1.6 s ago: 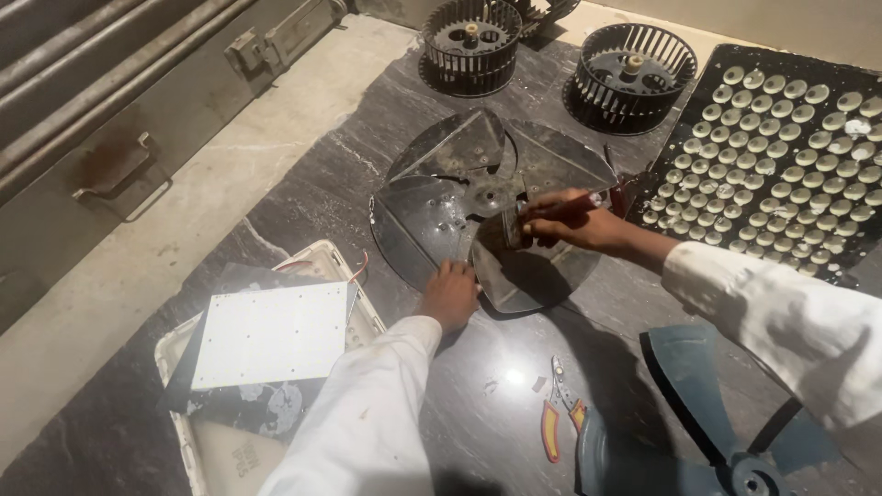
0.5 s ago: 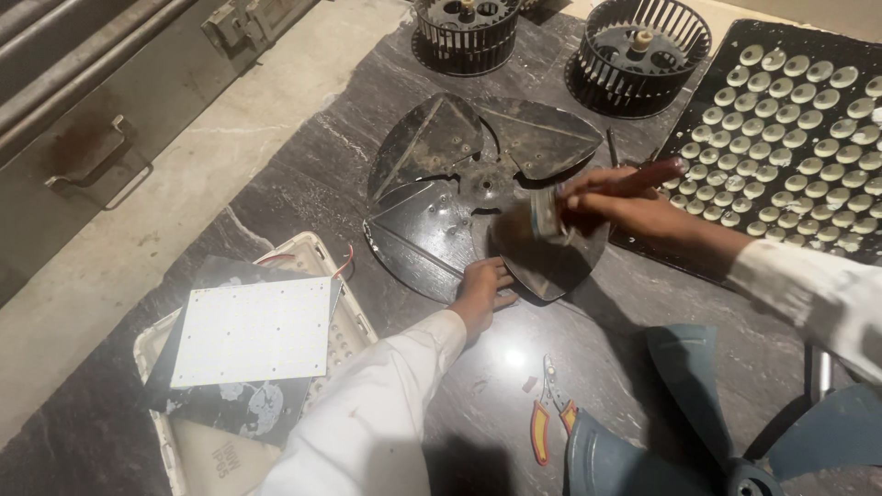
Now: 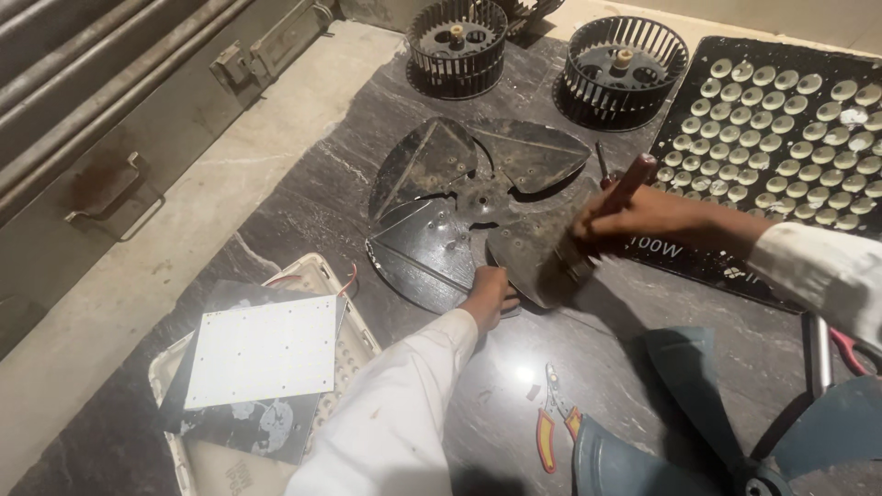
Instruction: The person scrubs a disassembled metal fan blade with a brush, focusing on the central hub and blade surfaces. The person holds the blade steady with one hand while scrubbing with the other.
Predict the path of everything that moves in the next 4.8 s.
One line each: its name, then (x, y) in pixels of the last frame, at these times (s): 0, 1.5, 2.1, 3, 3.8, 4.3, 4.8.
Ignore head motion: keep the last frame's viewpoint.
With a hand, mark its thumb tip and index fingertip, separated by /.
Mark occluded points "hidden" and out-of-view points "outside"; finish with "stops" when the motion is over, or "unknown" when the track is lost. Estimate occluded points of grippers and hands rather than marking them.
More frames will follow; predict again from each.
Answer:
red-handled paintbrush: (597, 227) (522, 222) (506, 236) (491, 245) (493, 237) (619, 222) (580, 240)
left hand: (502, 269)/(509, 273) (468, 253)/(475, 257) (440, 248)/(441, 252) (440, 257)/(444, 262) (440, 250)/(444, 252) (437, 252)/(443, 252) (433, 260)/(435, 259)
right hand: (588, 230)/(580, 236) (507, 224)/(503, 229) (502, 245)/(492, 240) (487, 260)/(474, 259) (478, 244)/(473, 246) (613, 210)/(607, 209) (565, 228)/(560, 238)

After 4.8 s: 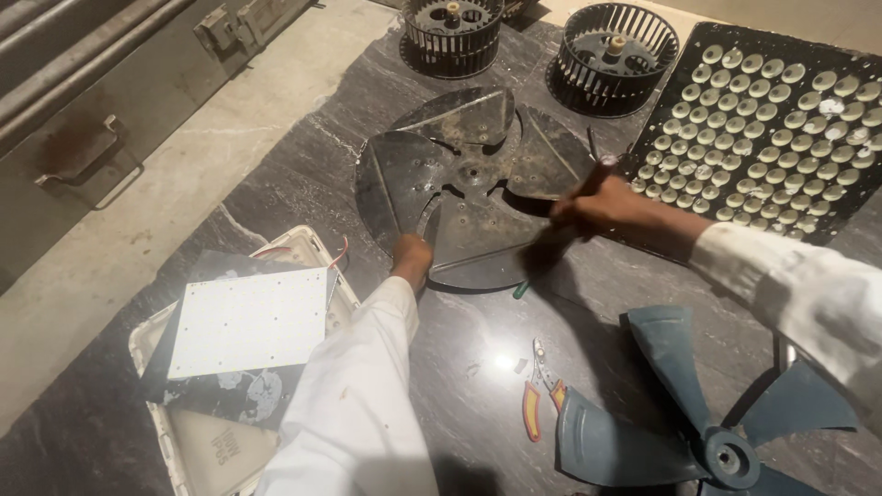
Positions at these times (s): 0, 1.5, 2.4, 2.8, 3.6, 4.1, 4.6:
red-handled paintbrush: (569, 220) (554, 248) (599, 216) (489, 221) (474, 215) (562, 223) (529, 213)
green-handled screwdriver: (524, 287) (550, 273) (592, 265) stops
left hand: (423, 240)/(424, 239) (452, 276)/(403, 227) (451, 274)/(411, 236) (454, 275)/(411, 234) (453, 275)/(413, 239) (454, 274)/(414, 236) (453, 275)/(413, 231)
right hand: (556, 208)/(550, 218) (547, 251)/(535, 253) (602, 204)/(595, 205) (484, 226)/(476, 227) (474, 223)/(465, 224) (572, 213)/(566, 210) (518, 214)/(523, 223)

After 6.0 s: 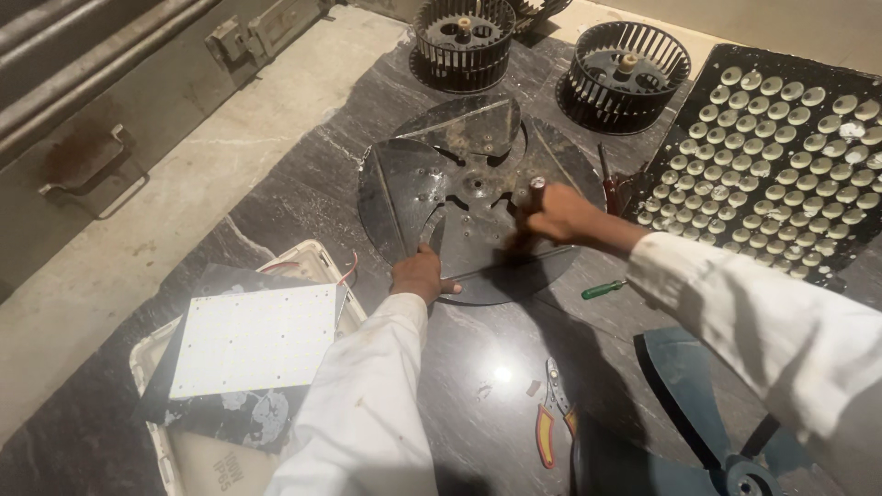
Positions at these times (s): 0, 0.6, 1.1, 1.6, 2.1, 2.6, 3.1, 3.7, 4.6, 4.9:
red-handled paintbrush: (526, 218) (507, 196) (505, 188) (597, 206) (567, 213) (521, 201) (589, 227) (573, 219) (575, 197) (505, 206)
left hand: (459, 292)/(418, 245) (461, 293)/(421, 255) (461, 290)/(418, 245) (460, 291)/(419, 247) (460, 291)/(419, 248) (460, 291)/(419, 249) (460, 290)/(419, 251) (459, 291)/(417, 248) (502, 303)/(456, 258) (477, 252)/(472, 248)
right hand: (519, 216)/(522, 219) (498, 187)/(501, 197) (502, 184)/(499, 187) (590, 201)/(599, 200) (561, 209)/(561, 215) (512, 198)/(508, 207) (582, 219)/(582, 221) (564, 206)/(566, 217) (570, 190)/(563, 192) (499, 203)/(495, 206)

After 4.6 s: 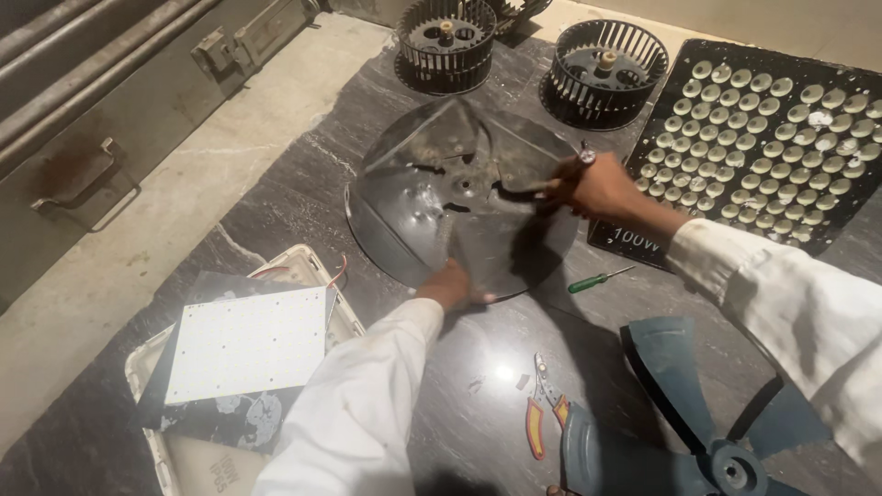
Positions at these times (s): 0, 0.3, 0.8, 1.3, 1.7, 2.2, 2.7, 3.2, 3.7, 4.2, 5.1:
red-handled paintbrush: (558, 193) (490, 205) (542, 208) (528, 227) (567, 211) (473, 225) (584, 210) (539, 222) (507, 229) (558, 213) (496, 197)
left hand: (493, 300)/(446, 258) (466, 251)/(462, 247) (475, 251)/(459, 263) (450, 266)/(459, 275) (447, 267)/(447, 266) (439, 261)/(439, 266) (434, 259)/(425, 263) (433, 259)/(426, 265) (424, 256)/(417, 260) stops
right hand: (553, 186)/(547, 188) (483, 201)/(480, 204) (530, 204)/(529, 214) (517, 221)/(515, 234) (553, 203)/(553, 208) (455, 233)/(455, 238) (575, 198)/(576, 193) (525, 210)/(527, 215) (494, 224)/(492, 229) (550, 207)/(553, 205) (486, 199)/(483, 203)

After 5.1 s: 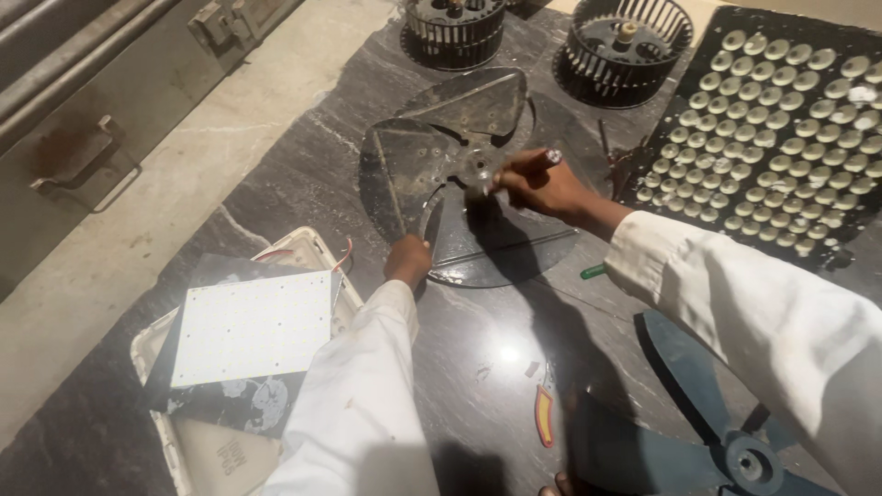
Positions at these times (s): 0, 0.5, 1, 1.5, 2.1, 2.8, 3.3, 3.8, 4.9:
red-handled paintbrush: (507, 179) (505, 231) (498, 269) (566, 213) (585, 208) (554, 205) (552, 202) (539, 233) (530, 220)
left hand: (426, 243)/(421, 247) (420, 241)/(420, 244) (408, 237)/(409, 238) (368, 220)/(362, 216) (413, 202)/(404, 207) (481, 239)/(482, 258) (472, 248)/(476, 258) (464, 244)/(464, 245) (446, 240)/(447, 238)
right hand: (497, 180)/(494, 185) (497, 236)/(486, 241) (497, 279)/(481, 284) (569, 202)/(554, 199) (582, 208)/(573, 211) (550, 206)/(537, 207) (548, 200)/(539, 208) (538, 234)/(530, 241) (534, 232)/(517, 237)

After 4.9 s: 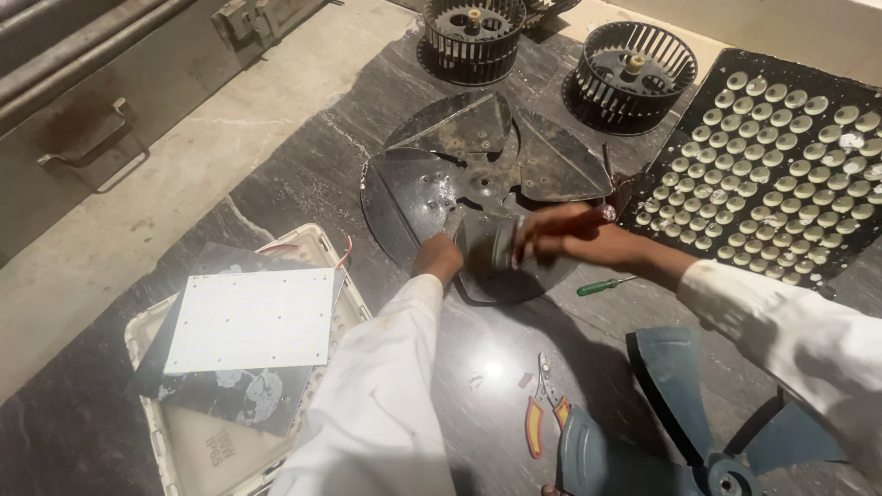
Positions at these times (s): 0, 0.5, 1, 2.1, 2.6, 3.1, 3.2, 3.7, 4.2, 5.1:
red-handled paintbrush: (535, 234) (541, 203) (525, 213) (554, 211) (545, 201) (565, 217) (559, 238) (549, 233) (532, 204) (572, 216)
right hand: (538, 246)/(521, 249) (543, 216)/(528, 207) (517, 218)/(508, 222) (552, 219)/(541, 218) (546, 214)/(537, 215) (564, 228)/(551, 229) (555, 244)/(541, 250) (540, 229)/(532, 236) (534, 207)/(515, 201) (560, 210)/(559, 219)

